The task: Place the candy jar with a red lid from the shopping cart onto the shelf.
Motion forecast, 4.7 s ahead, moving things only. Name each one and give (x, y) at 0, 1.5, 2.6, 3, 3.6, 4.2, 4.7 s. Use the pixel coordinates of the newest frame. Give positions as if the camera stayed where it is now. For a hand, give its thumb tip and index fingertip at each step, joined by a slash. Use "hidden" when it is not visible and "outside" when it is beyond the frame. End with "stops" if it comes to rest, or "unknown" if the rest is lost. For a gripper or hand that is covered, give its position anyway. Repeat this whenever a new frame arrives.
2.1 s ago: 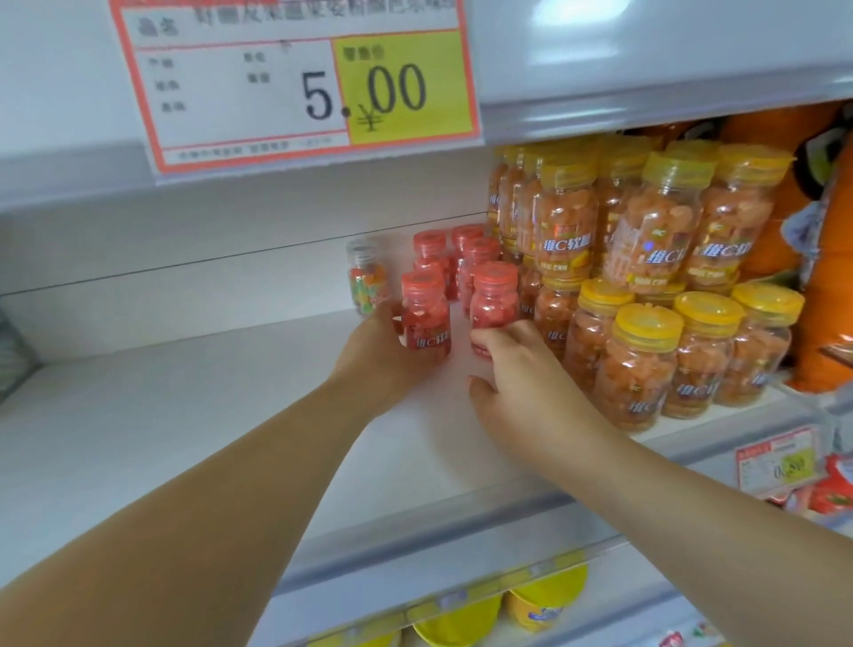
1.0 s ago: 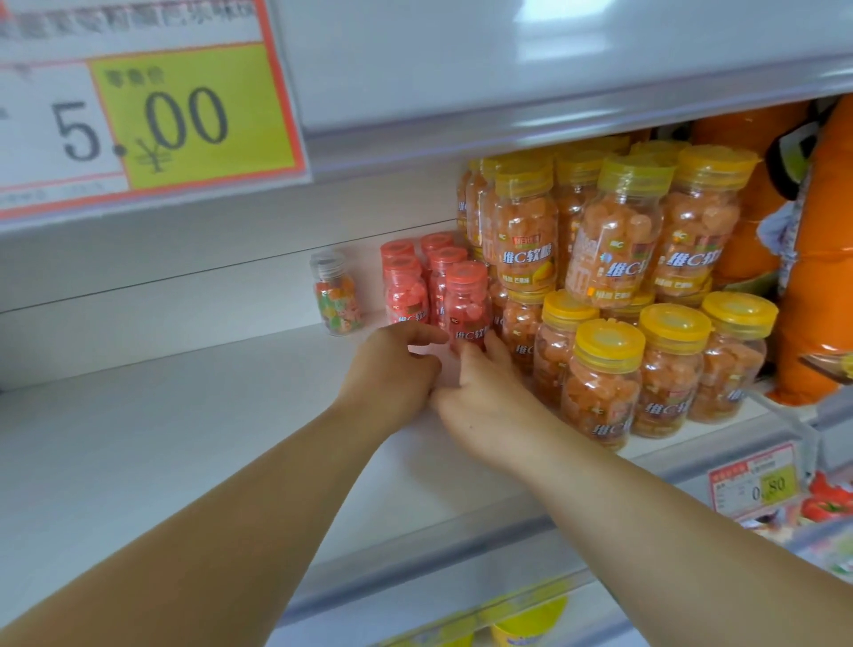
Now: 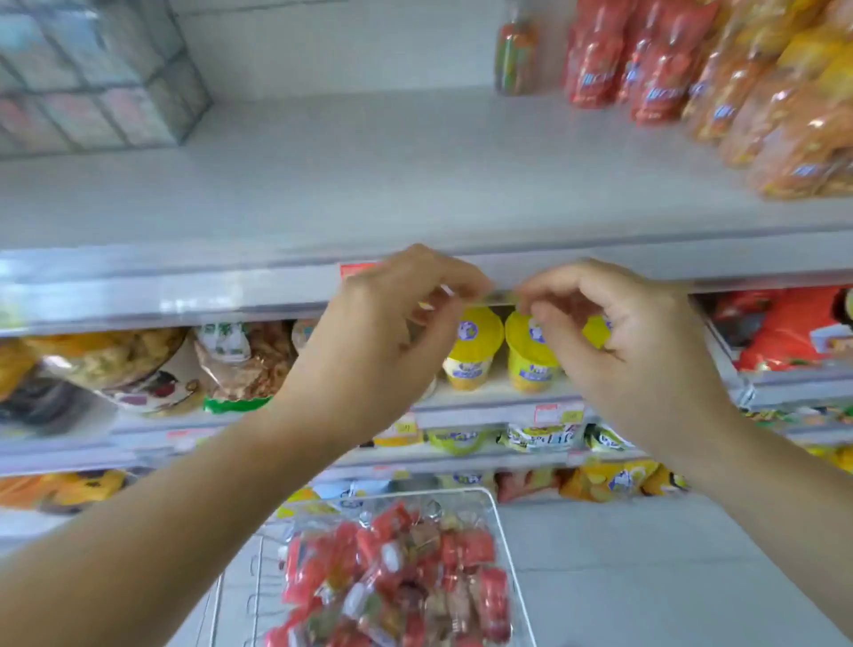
red-lidded candy jar: hidden (367, 459) (591, 88) (595, 84) (624, 62) stops
left hand: (453, 307)/(493, 292) (388, 509)/(382, 461) (601, 126)/(576, 84) (606, 115)/(571, 82) (616, 93)/(590, 65) (345, 525)/(360, 510) (298, 608)/(304, 557)
right hand: (540, 311)/(517, 303) (346, 452)/(356, 425) (662, 199)/(627, 186) (654, 193)/(616, 191) (658, 189)/(619, 183) (435, 511)/(422, 503) (389, 571)/(364, 568)

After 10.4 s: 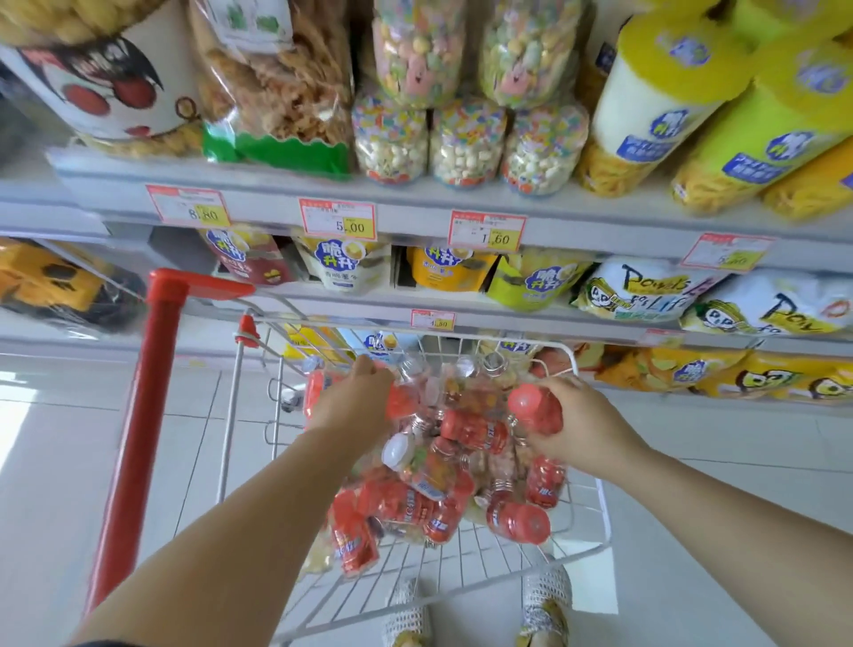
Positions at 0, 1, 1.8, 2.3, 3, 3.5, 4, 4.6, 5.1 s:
red-lidded candy jar: (389, 402) hidden hidden outside outside outside outside stops
red-lidded candy jar: (536, 408) hidden hidden outside outside outside hidden hidden hidden

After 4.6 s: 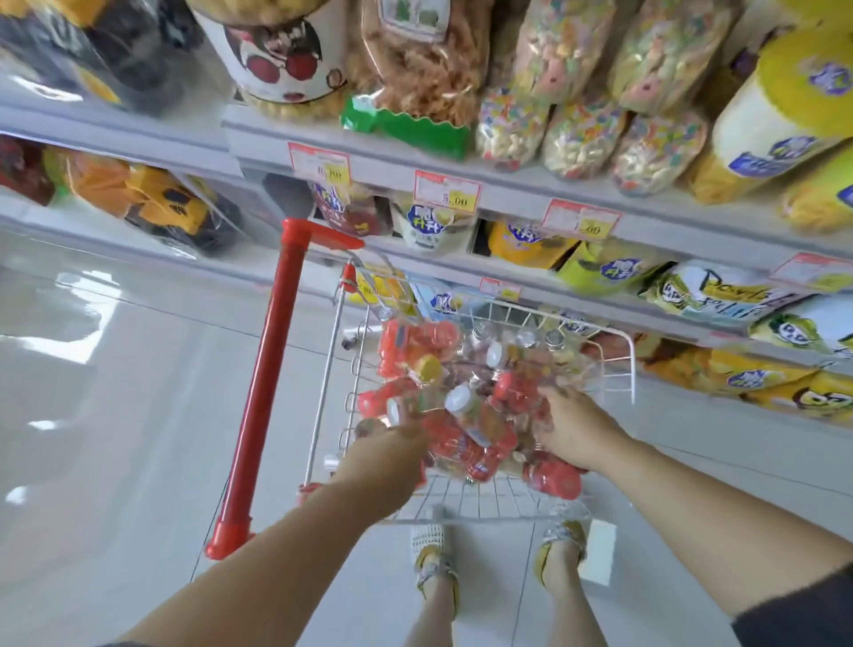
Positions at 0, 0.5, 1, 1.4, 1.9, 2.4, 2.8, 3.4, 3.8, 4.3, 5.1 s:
red-lidded candy jar: hidden hidden (469, 441) outside hidden hidden hidden hidden hidden hidden hidden
red-lidded candy jar: (521, 395) (521, 396) (553, 407) outside hidden hidden hidden hidden hidden hidden hidden
left hand: (411, 456)/(442, 429) (428, 452)/(455, 423) (481, 452)/(470, 425) outside unknown
right hand: (531, 435)/(537, 397) (530, 426)/(539, 391) (543, 436)/(555, 410) outside unknown

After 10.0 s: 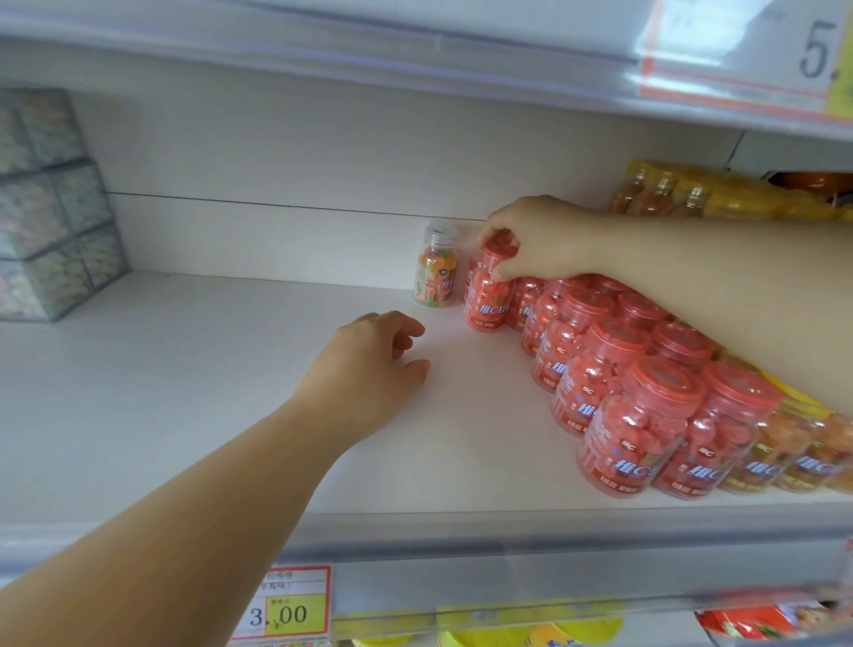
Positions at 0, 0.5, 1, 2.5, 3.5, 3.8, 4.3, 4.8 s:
red-lidded candy jar: hidden hidden hidden outside (420, 362) (468, 357) (479, 343) (514, 339)
red-lidded candy jar: outside outside outside outside (500, 318) (502, 309) (507, 310) hidden
left hand: (421, 360)/(422, 328) (417, 367)/(421, 329) outside outside (451, 347)/(434, 283) (487, 341)/(488, 283) (488, 378)/(469, 324) (517, 365)/(501, 310)
right hand: (491, 280)/(477, 247) (445, 330)/(422, 299) outside outside (480, 306)/(485, 283) (483, 297)/(489, 280) (494, 283)/(502, 268) (507, 268)/(517, 269)

